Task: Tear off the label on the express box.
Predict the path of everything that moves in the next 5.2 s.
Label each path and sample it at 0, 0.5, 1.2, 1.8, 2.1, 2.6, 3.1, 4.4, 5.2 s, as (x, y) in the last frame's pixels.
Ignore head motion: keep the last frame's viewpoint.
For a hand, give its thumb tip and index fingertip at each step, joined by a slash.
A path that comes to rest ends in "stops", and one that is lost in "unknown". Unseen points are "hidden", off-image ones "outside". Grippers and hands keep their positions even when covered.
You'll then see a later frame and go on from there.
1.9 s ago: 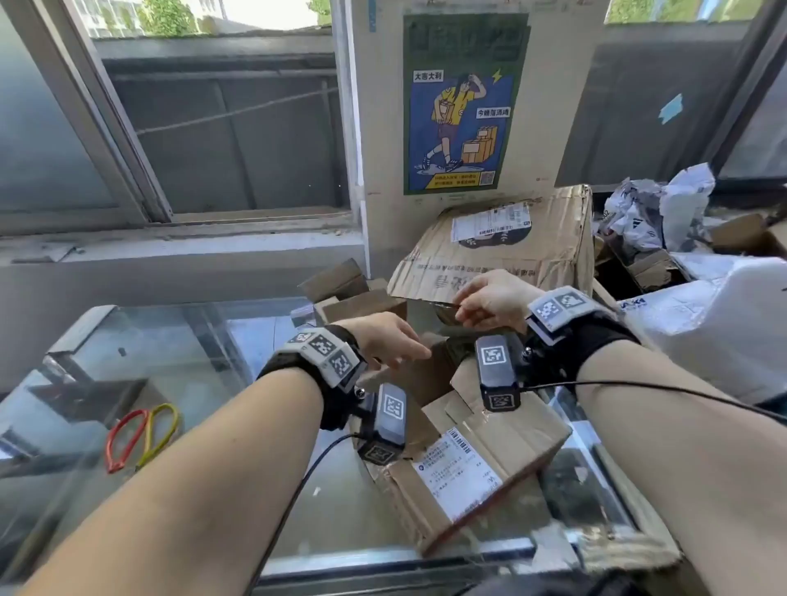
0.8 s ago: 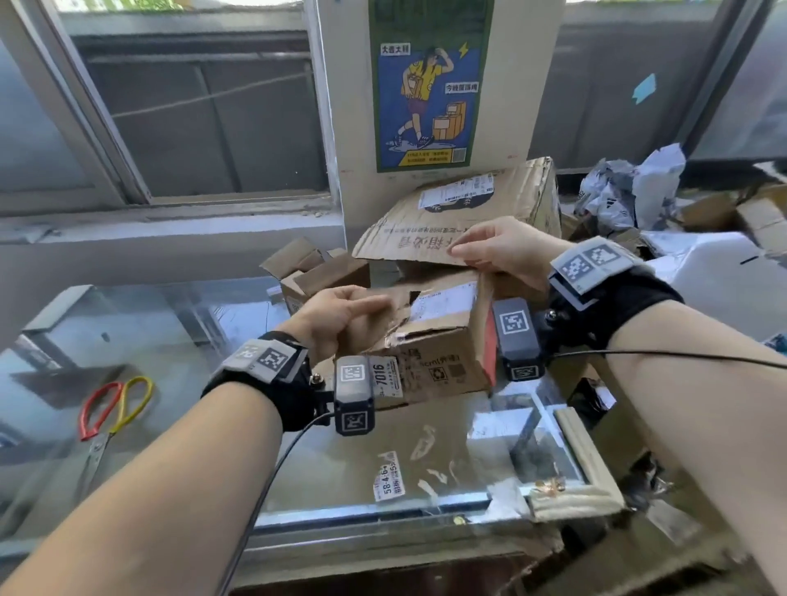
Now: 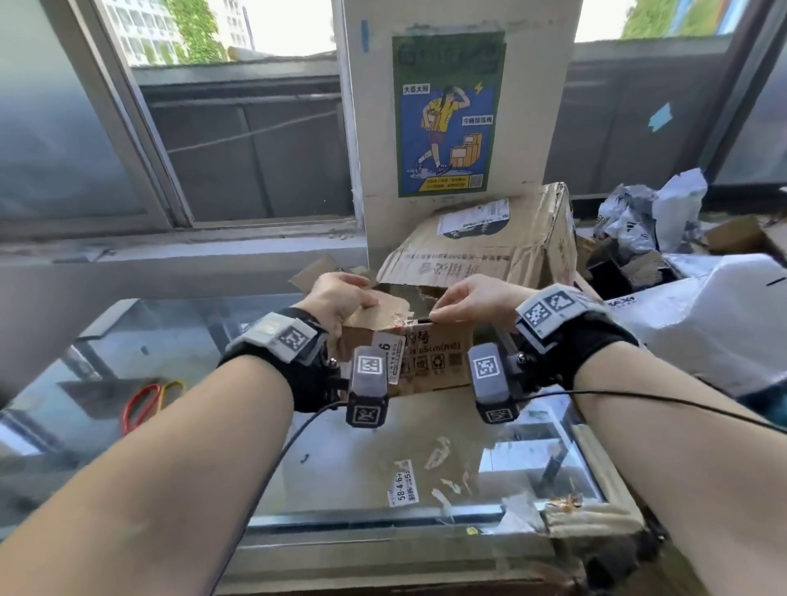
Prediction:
cardboard express box with white label and red stripe: (408, 344) (375, 373) (370, 379) (376, 377) (372, 379) stops
left hand: (379, 305)/(376, 287) (372, 375)/(371, 354) (391, 384)/(377, 380) (394, 397)/(384, 385) (390, 387)/(400, 383) (394, 432)/(410, 373) (395, 425)/(406, 407) (406, 402)/(403, 403) (412, 400)/(398, 407)
right hand: (430, 318)/(432, 320) (419, 389)/(417, 374) (406, 404)/(407, 387) (410, 404)/(406, 387) (416, 400)/(405, 387) (417, 388)/(388, 386) (404, 396)/(388, 389) (400, 394)/(408, 375) (397, 392)/(409, 366)

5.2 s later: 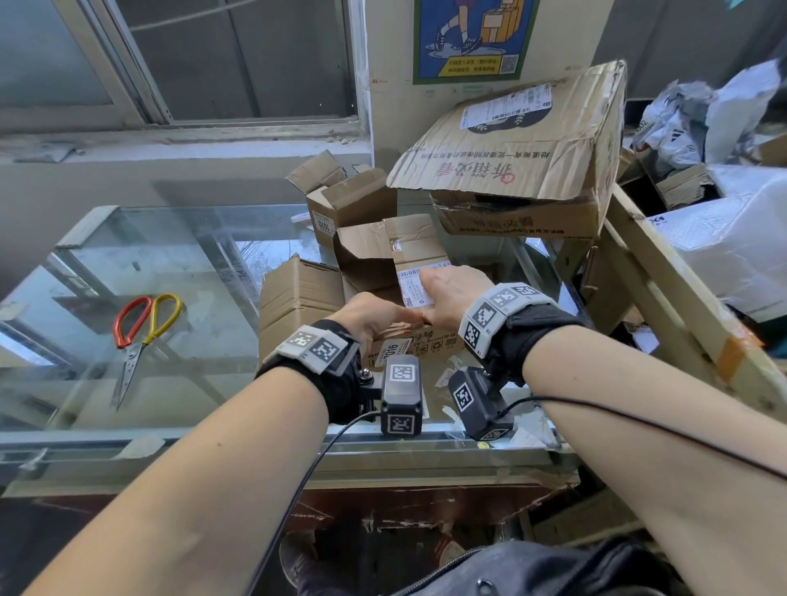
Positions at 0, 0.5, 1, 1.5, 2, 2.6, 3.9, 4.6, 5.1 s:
left hand: (427, 318)/(411, 324) (435, 314)/(412, 315) (431, 313)/(405, 300) (426, 304)/(408, 307) (424, 316)/(408, 293) (406, 339)/(401, 313) (405, 342)/(399, 319) (403, 329)/(406, 322) (368, 323)/(362, 306)
right hand: (410, 309)/(424, 282) (435, 315)/(437, 287) (425, 315)/(435, 285) (431, 313)/(436, 278) (458, 290)/(442, 251) (418, 340)/(422, 261) (415, 350)/(422, 268) stops

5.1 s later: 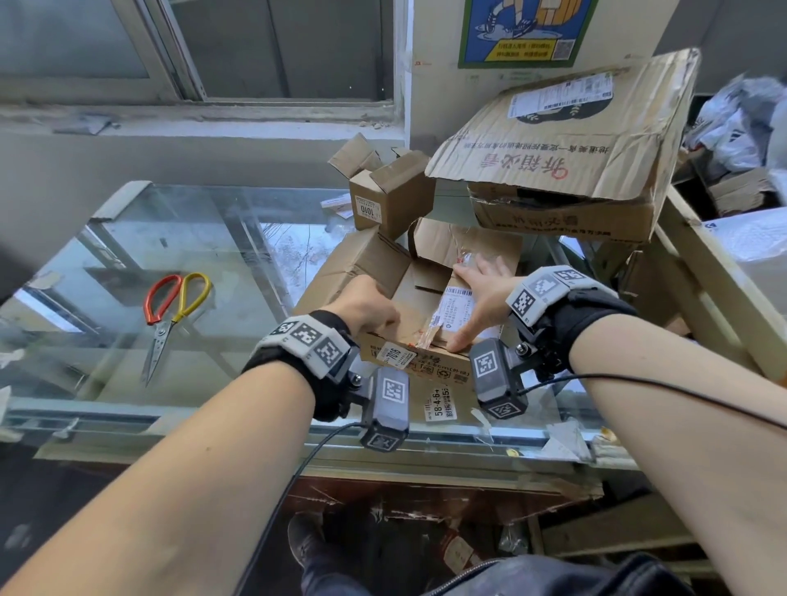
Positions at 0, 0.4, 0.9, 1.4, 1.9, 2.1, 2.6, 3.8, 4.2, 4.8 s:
left hand: (400, 318)/(394, 299) (406, 304)/(405, 275) (439, 336)/(431, 319) (432, 323)/(439, 327) (444, 330)/(436, 320) (438, 326)/(437, 319) (450, 327)/(425, 295) (438, 319)/(434, 304) (437, 309)/(440, 309) (439, 308)/(442, 304)
right hand: (450, 350)/(455, 267) (450, 348)/(457, 262) (448, 350)/(456, 265) (451, 350)/(456, 265) (449, 350)/(457, 267) (441, 337)/(457, 267) stops

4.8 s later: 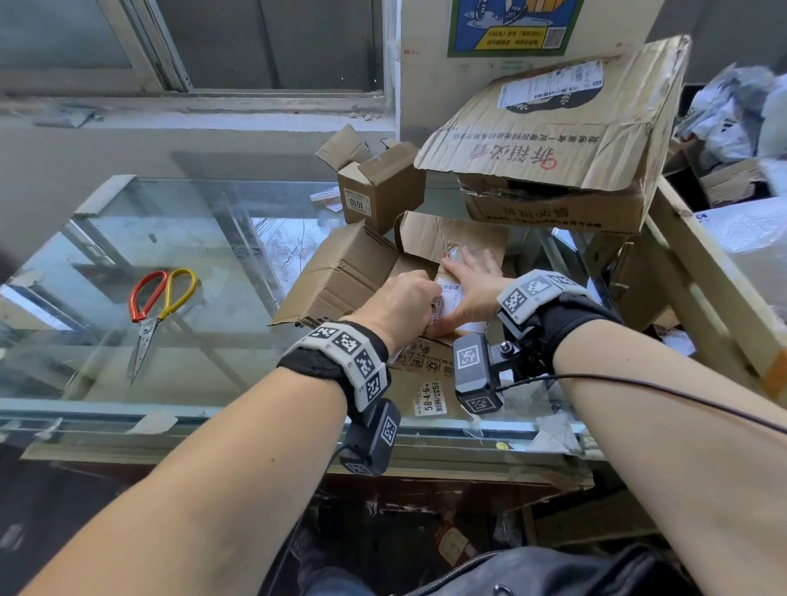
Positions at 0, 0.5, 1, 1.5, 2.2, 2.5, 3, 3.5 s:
left hand: (428, 302)/(431, 298) (417, 293)/(435, 282) (432, 291)/(436, 280) (428, 291)/(440, 290) (434, 288)/(427, 290) (423, 277)/(430, 269) (418, 276)/(419, 275) (436, 282)/(434, 283)
right hand: (428, 331)/(446, 255) (443, 337)/(444, 259) (447, 338)/(443, 260) (447, 338)/(444, 259) (433, 323)/(448, 253) (420, 314)/(462, 240) stops

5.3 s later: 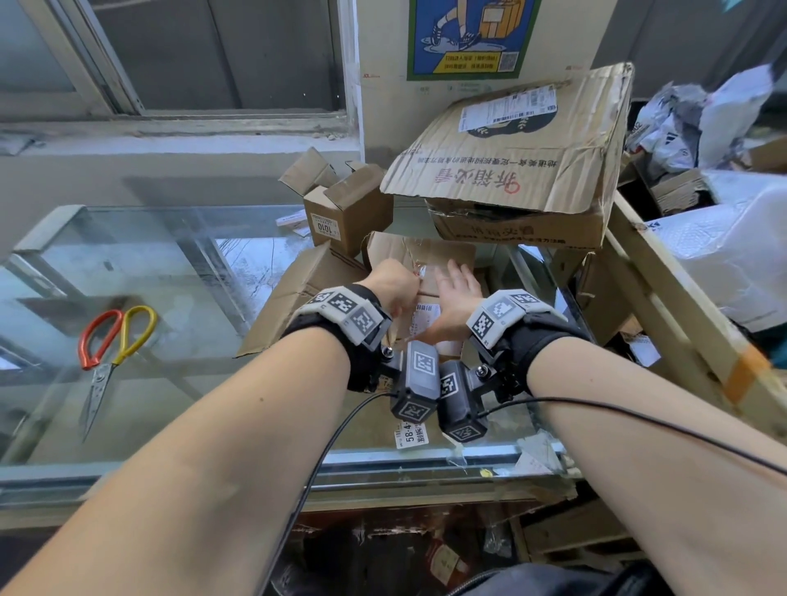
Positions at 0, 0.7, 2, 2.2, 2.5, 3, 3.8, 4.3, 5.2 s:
cardboard express box with white label and red stripe: (381, 307) (392, 315) (357, 319) (351, 326) (348, 328) (348, 325) (345, 310) (347, 303) (353, 298)
left hand: (413, 279)/(411, 290) (415, 311)/(403, 294) (448, 344)/(403, 300) (418, 362)/(391, 305) (405, 373)/(388, 320) (396, 355)/(399, 308) (395, 293)/(387, 268) (370, 263)/(388, 234) (366, 262)/(388, 245)
right hand: (405, 343)/(441, 264) (420, 287)/(442, 244) (402, 283)/(410, 294) (388, 299)/(393, 310) (376, 314)/(385, 324) (379, 295)/(384, 303) (373, 263)/(376, 257) (375, 258)/(379, 260) (378, 228)/(380, 237)

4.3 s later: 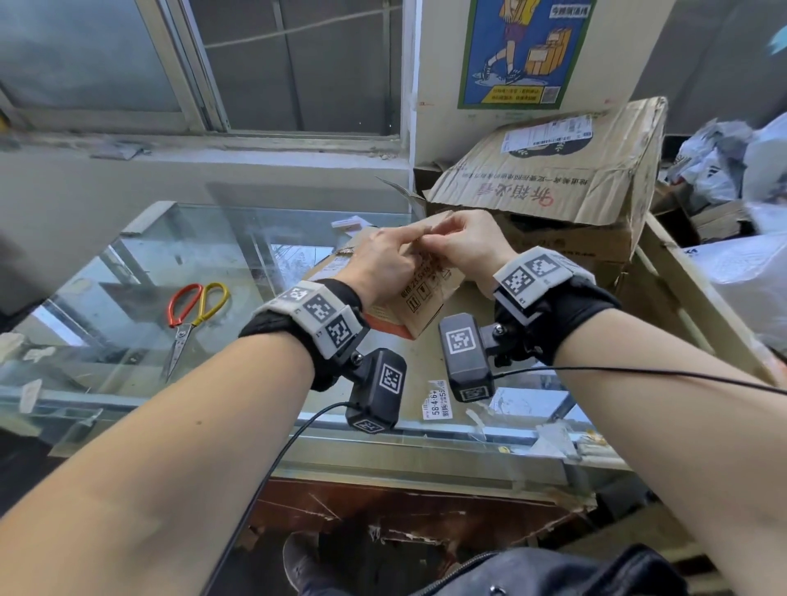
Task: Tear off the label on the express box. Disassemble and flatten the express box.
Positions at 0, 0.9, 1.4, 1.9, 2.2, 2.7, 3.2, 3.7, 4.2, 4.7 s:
cardboard express box with white label and red stripe: (393, 280) (399, 278) (412, 291) (421, 298) (428, 322) (446, 390) (426, 372) (392, 315) (343, 289) (362, 279)
left hand: (416, 248)/(432, 227) (412, 248)/(432, 237) (430, 303)/(435, 280) (422, 254)/(420, 213) (387, 222)/(394, 239) (340, 234)/(340, 235) (370, 293)/(369, 310) (324, 290)/(323, 299) (310, 323)/(295, 269) (335, 343)/(386, 300)
right hand: (420, 243)/(424, 243) (425, 221)/(426, 227) (458, 238)/(450, 218) (461, 224)/(449, 223) (446, 238)/(444, 224) (389, 334)/(390, 304) (377, 342)/(386, 317) (373, 329)/(369, 310) (384, 299)/(369, 289) (396, 305)/(391, 296)

